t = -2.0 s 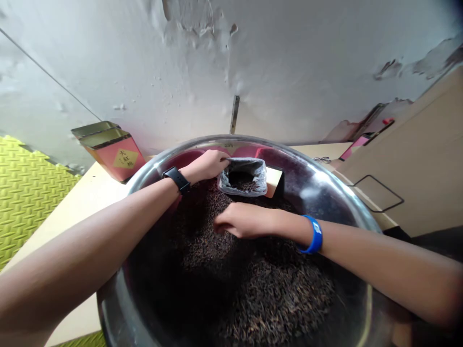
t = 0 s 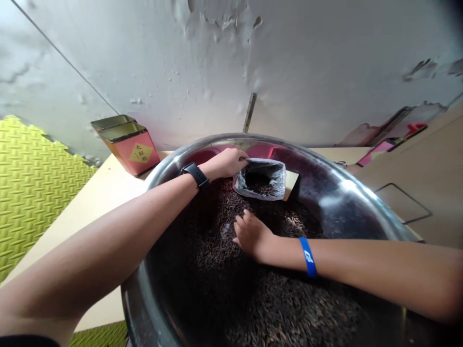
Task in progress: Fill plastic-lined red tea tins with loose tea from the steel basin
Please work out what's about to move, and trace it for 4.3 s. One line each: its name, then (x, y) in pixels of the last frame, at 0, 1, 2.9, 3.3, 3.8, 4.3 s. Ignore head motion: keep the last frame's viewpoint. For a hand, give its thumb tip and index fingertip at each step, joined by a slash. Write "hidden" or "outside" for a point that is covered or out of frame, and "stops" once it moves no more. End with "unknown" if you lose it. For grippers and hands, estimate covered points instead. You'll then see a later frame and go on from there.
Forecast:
right hand: (233, 242)/(235, 225) (197, 220)/(205, 216) (237, 205)/(233, 242) (249, 179)/(228, 221) (248, 180)/(242, 216) (259, 182)/(250, 182)

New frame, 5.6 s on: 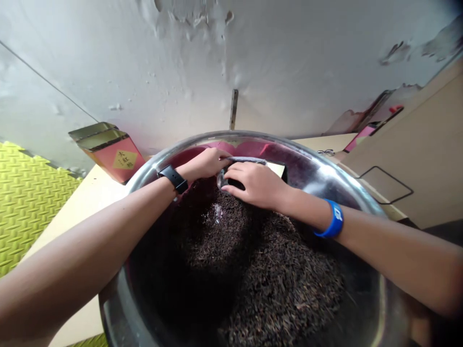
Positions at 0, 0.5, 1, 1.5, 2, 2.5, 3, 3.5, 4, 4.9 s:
right hand: (224, 190)/(225, 184) (239, 240)/(232, 209) (225, 210)/(216, 201) (252, 185)/(239, 188) (243, 180)/(232, 178) (253, 230)/(262, 216) unknown

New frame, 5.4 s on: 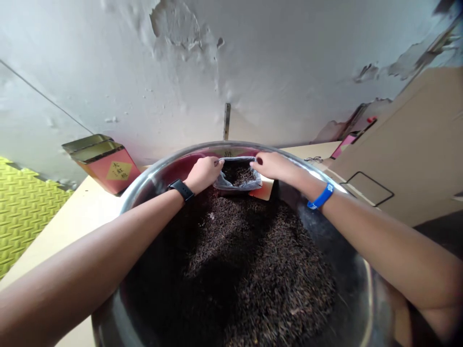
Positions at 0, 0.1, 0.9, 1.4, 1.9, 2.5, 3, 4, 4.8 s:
red tea tin: (238, 181) (239, 181) (232, 186) (231, 188) (237, 183) (223, 169) (220, 166) (224, 176) (226, 177)
clear plastic liner bag: (238, 176) (239, 176) (232, 172) (230, 173) (237, 173) (223, 158) (220, 155) (224, 167) (227, 166)
left hand: (224, 162)/(220, 171) (222, 166)/(218, 176) (210, 166)/(205, 174) (210, 168)/(204, 174) (216, 164)/(215, 171) (200, 153)/(203, 159) (199, 150)/(202, 156) (207, 159)/(208, 165) (207, 160)/(208, 166)
right hand: (252, 165)/(255, 167) (255, 171)/(256, 178) (253, 163)/(249, 166) (218, 257)/(210, 225) (233, 232)/(220, 226) (259, 240)/(258, 241) (240, 216)/(240, 212) unknown

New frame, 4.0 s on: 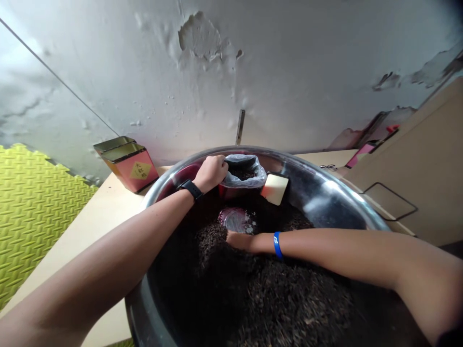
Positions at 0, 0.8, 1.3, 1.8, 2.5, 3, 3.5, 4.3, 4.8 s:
red tea tin: (241, 180) (245, 180) (246, 181) (249, 186) (271, 208) stops
clear plastic liner bag: (242, 172) (245, 171) (245, 172) (248, 175) (266, 196) stops
left hand: (224, 163)/(224, 169) (224, 164)/(224, 169) (225, 165)/(224, 169) (225, 167)/(223, 175) (244, 189)/(244, 195) (249, 199)/(250, 190) (247, 186)/(241, 191) (246, 185)/(237, 191) (243, 190)/(238, 193)

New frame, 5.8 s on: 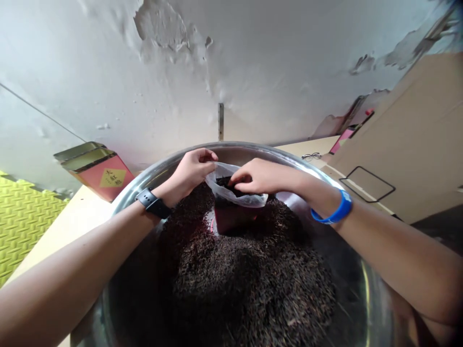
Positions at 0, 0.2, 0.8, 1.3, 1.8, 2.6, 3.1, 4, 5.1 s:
red tea tin: (237, 208) (237, 208) (237, 208) (237, 208) (237, 208) (237, 208) (237, 208) (229, 209) (226, 210)
clear plastic liner bag: (235, 187) (233, 185) (232, 175) (229, 174) (229, 171) (231, 180) (225, 174) (231, 174) (228, 193)
gold tin lid: (266, 186) (266, 186) (266, 186) (266, 186) (266, 186) (266, 186) (266, 186) (266, 186) (256, 173)
left hand: (218, 167)/(220, 162) (215, 161)/(218, 155) (214, 155)/(214, 159) (202, 152)/(211, 151) (203, 147)/(211, 147) (217, 180)/(224, 175) (223, 190)/(222, 192) (231, 189)/(231, 186) (217, 183)/(221, 188)
right hand: (241, 183)/(233, 187) (242, 176)/(250, 179) (247, 161)/(244, 158) (256, 187)/(238, 161) (257, 157)/(247, 134) (243, 190)/(246, 188) (226, 185)/(219, 164) (230, 180)/(222, 174) (258, 168)/(254, 167)

